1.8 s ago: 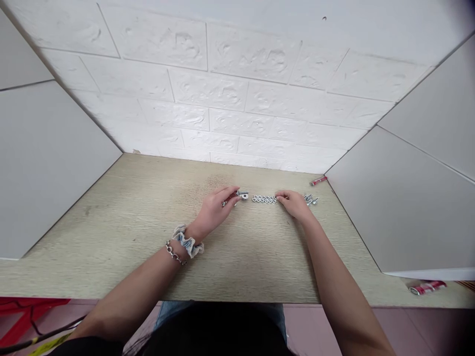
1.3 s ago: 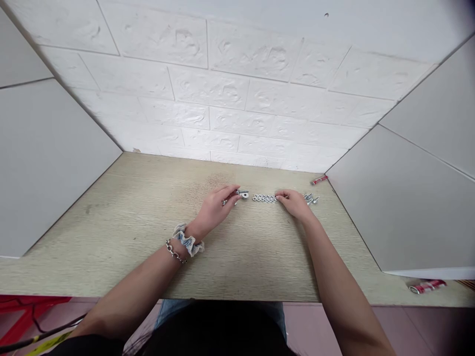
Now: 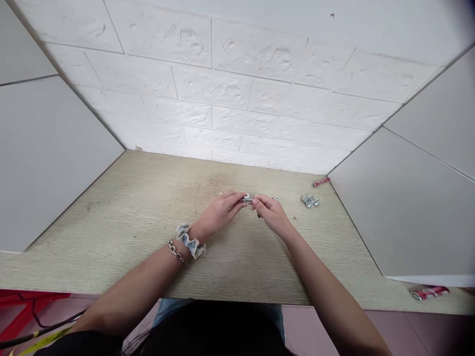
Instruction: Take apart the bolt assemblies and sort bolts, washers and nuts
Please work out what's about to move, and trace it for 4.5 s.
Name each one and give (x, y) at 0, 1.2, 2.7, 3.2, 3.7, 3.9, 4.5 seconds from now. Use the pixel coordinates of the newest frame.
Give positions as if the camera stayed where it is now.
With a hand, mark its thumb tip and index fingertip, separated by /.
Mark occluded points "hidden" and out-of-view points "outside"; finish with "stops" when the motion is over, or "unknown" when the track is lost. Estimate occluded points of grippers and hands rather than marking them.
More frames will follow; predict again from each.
thin silver metal fastener: (248, 200) (240, 188) hidden hidden hidden hidden hidden
left hand: (245, 205)/(249, 196) (238, 193)/(239, 187) (218, 177)/(216, 177) (210, 192)/(215, 190) (213, 195)/(214, 200) (213, 190)/(213, 192) (217, 191)/(216, 195)
right hand: (254, 200)/(253, 209) (260, 194)/(259, 185) (245, 190)/(244, 185) (245, 189)/(243, 187) (247, 191)/(245, 190) (249, 191)/(247, 189) (245, 202)/(244, 199)

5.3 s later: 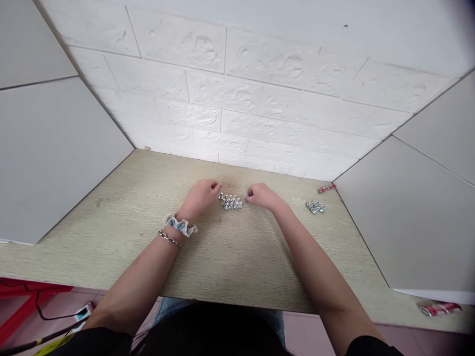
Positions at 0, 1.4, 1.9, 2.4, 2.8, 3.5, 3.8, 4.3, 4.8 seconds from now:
stack of metal washers: (250, 194) (250, 197) (250, 196) (249, 195) (250, 194) (247, 196) (248, 196) (259, 190) (244, 212)
left hand: (223, 185)/(217, 195) (221, 180)/(220, 189) (220, 180)/(219, 189) (220, 180)/(219, 189) (219, 179)/(218, 189) (220, 176)/(221, 183) (222, 178)/(224, 185) (238, 190)/(243, 183) (247, 205)/(250, 207)
right hand: (249, 200)/(251, 202) (249, 202)/(251, 201) (250, 203)/(250, 202) (249, 204)/(250, 204) (249, 204)/(250, 204) (249, 203)/(250, 203) (248, 203)/(249, 202) (257, 199)/(259, 195) (250, 218)/(247, 218)

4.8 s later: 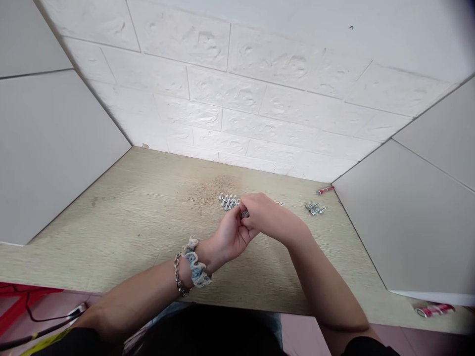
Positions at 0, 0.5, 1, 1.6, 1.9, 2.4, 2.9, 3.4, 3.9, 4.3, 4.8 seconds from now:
stack of metal washers: (245, 214) (244, 217) (247, 223) (247, 223) (250, 228) (249, 225) (244, 219) stops
single metal washer: (250, 200) (249, 200) (248, 199) (245, 198) (243, 198) (243, 197) (244, 209) hidden hidden hidden hidden
left hand: (247, 206)/(251, 208) (248, 206)/(251, 208) (251, 212)/(257, 220) (253, 211)/(260, 221) (256, 215)/(265, 227) (253, 213)/(264, 223) (246, 205)/(253, 213) (249, 204)/(251, 212) (246, 204)/(247, 207) (248, 202)/(253, 213) (244, 198)/(250, 210)
right hand: (251, 219)/(248, 219) (254, 221)/(251, 224) (251, 202)/(251, 200) (244, 204)/(240, 198) (242, 202)/(238, 202) (245, 201)/(245, 201) (253, 210)/(249, 219) (250, 215)/(249, 225) (249, 219)/(240, 214) (246, 223)/(248, 219) (245, 219)/(243, 215)

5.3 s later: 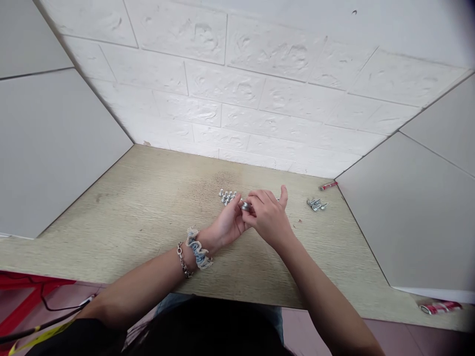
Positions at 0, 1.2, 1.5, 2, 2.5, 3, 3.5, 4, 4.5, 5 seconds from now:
stack of metal washers: (246, 207) (251, 201) (251, 202) (251, 205) (251, 208) (253, 205) (251, 205) (252, 207) (258, 189) (252, 194)
left hand: (241, 195)/(253, 203) (255, 201)/(256, 198) (255, 200)/(257, 196) (258, 213)/(260, 212) (256, 217)/(263, 208) (255, 210)/(260, 209) (256, 210)/(261, 211) (256, 210)/(260, 213) (259, 254)/(255, 266) (262, 262)/(252, 272)
right hand: (247, 207)/(246, 205) (251, 201)/(253, 203) (248, 203)/(252, 204) (251, 213)/(246, 201) (250, 212)/(245, 204) (251, 210)/(246, 202) (249, 209)/(244, 200) (248, 211)/(244, 204) (257, 194)/(258, 195) (253, 198)/(254, 198)

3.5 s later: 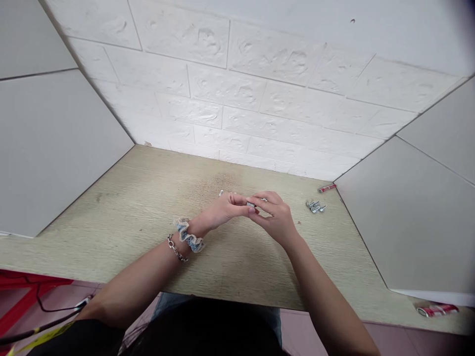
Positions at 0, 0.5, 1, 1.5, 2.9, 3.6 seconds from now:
stack of metal washers: (251, 206) (252, 208) (258, 190) (251, 195) stops
left hand: (256, 211)/(261, 212) (255, 211)/(260, 214) (258, 254)/(254, 267) (261, 262)/(251, 273) (251, 253)/(258, 258) (243, 253)/(257, 256)
right hand: (249, 210)/(244, 201) (248, 212)/(244, 204) (257, 195)/(258, 196) (253, 200)/(254, 199) stops

